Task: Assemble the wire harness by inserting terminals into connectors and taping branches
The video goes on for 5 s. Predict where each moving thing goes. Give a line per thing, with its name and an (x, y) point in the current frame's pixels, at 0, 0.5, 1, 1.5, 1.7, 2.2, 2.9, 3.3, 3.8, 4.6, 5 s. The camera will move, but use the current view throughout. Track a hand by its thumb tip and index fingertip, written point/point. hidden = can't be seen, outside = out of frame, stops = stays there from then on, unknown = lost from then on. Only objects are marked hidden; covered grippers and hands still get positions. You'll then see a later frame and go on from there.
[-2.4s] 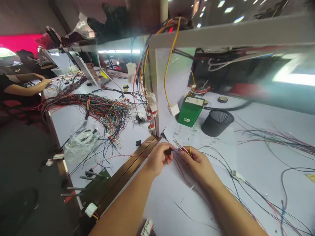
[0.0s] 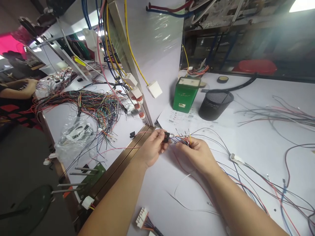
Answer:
small black connector housing: (167, 137) (167, 138) (171, 140) (171, 140) (172, 142) (167, 141) (169, 144) (169, 137) stops
bundle of thin multicolored wires: (184, 140) (182, 142) (184, 139) (182, 139) (181, 140) (181, 137) (183, 140) (185, 138) (184, 140) (181, 140) (191, 133)
left hand: (164, 132)/(167, 133) (165, 132)/(169, 133) (171, 138)/(173, 134) (169, 137)/(172, 134) (170, 138)/(173, 135) (166, 136)/(168, 136) (168, 136)/(170, 141) (168, 135)/(169, 130) (167, 136)/(170, 130) (171, 137)/(170, 131) (168, 134)/(169, 133)
right hand: (178, 144)/(180, 150) (177, 146)/(173, 151) (180, 144)/(183, 152) (178, 146)/(182, 153) (177, 146)/(180, 153) (179, 137)/(176, 140) (175, 142)/(173, 143) (179, 138)/(180, 142) (179, 142)/(180, 146) (177, 142)/(176, 146) (189, 133)/(185, 140)

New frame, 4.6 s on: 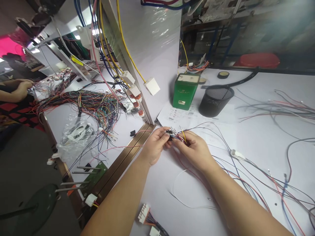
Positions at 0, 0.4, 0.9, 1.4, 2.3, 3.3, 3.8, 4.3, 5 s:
bundle of thin multicolored wires: (181, 137) (190, 130) (183, 134) (184, 135) (184, 134) (185, 135) (179, 135) (180, 134) (177, 139)
left hand: (170, 134)/(170, 129) (167, 132)/(169, 131) (168, 134)/(170, 134) (169, 134)/(172, 135) (170, 137)/(171, 139) (169, 136)/(171, 128) (172, 135)/(171, 127) (176, 134)/(171, 126) (172, 140)/(171, 134)
right hand: (177, 139)/(176, 143) (189, 130)/(185, 137) (180, 135)/(181, 138) (178, 136)/(180, 138) (181, 134)/(179, 138) (179, 138)/(181, 142) (175, 138)/(175, 140) (175, 138)/(173, 139) (172, 142)/(174, 147)

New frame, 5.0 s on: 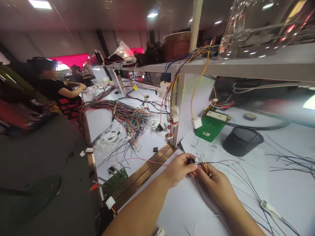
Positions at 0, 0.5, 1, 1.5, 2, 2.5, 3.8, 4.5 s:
small black connector housing: (191, 161) (196, 156) (195, 157) (194, 158) (190, 161) hidden (193, 164) (195, 165)
bundle of thin multicolored wires: (203, 167) (203, 161) (206, 162) (205, 164) (203, 166) (200, 165) (205, 165) (209, 164)
right hand: (197, 168)/(198, 173) (199, 164)/(198, 165) (202, 165)/(199, 164) (202, 167)/(199, 168) (201, 171)/(199, 171) (199, 170)/(195, 167) (204, 167)/(199, 173) (206, 163)/(201, 170)

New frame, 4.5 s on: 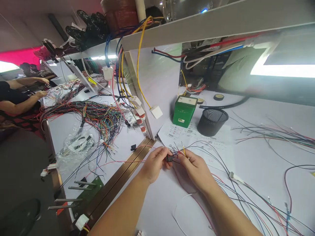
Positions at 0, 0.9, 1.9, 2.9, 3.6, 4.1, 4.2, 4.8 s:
small black connector housing: (169, 158) (168, 153) (168, 156) (167, 159) (169, 157) (169, 150) stops
bundle of thin multicolored wires: (181, 153) (189, 151) (180, 152) (181, 153) (182, 154) (185, 151) (185, 152) (189, 153)
left hand: (166, 148)/(171, 155) (165, 148)/(169, 146) (167, 149)/(170, 153) (167, 150)/(171, 158) (169, 153)/(171, 155) (169, 151)/(170, 144) stops
right hand: (179, 154)/(175, 161) (183, 154)/(181, 149) (177, 154)/(171, 152) (176, 157)/(177, 147) (179, 155)/(178, 158) (182, 152)/(181, 155) (181, 153)/(181, 155) (184, 154)/(184, 156)

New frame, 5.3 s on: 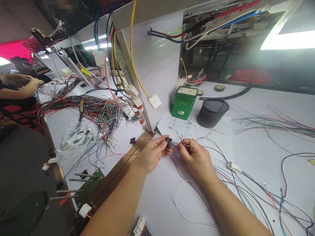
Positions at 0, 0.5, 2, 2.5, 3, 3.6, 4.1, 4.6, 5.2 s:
small black connector housing: (168, 142) (169, 142) (171, 144) (171, 145) (171, 144) (170, 144) (173, 147) hidden hidden
bundle of thin multicolored wires: (186, 146) (185, 146) (182, 146) (184, 146) (184, 146) (183, 147) (183, 147) (184, 144) (179, 147)
left hand: (167, 142)/(169, 137) (168, 143)/(170, 136) (170, 145)/(172, 138) (170, 145)/(172, 139) (171, 146)/(173, 140) (170, 146)/(172, 140) (173, 148)/(174, 142) (175, 149)/(177, 147) (177, 148)/(177, 152)
right hand: (181, 145)/(182, 149) (181, 147)/(180, 147) (177, 147)/(177, 149) (178, 146)/(178, 148) (179, 147)/(178, 149) (178, 147)/(178, 151) (179, 148)/(178, 149) (179, 146)/(180, 145) (180, 152)/(175, 146)

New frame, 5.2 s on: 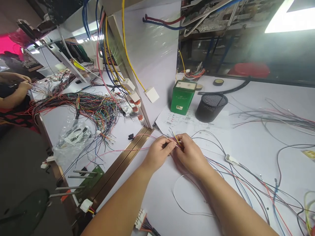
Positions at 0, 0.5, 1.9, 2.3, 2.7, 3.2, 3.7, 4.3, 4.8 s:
left hand: (175, 143)/(175, 146) (169, 139)/(170, 143) (168, 139)/(170, 133) (169, 141)/(170, 132) (171, 142)/(171, 134) (171, 142)/(172, 135) (172, 143)/(172, 136) (170, 140)/(171, 135) (166, 138)/(168, 134)
right hand: (178, 147)/(174, 142) (177, 146)/(175, 139) (178, 141)/(180, 146) (178, 142)/(180, 146) (179, 144)/(181, 147) (177, 141)/(178, 146) (177, 142)/(177, 146) (177, 140)/(177, 144) (175, 144)/(176, 150)

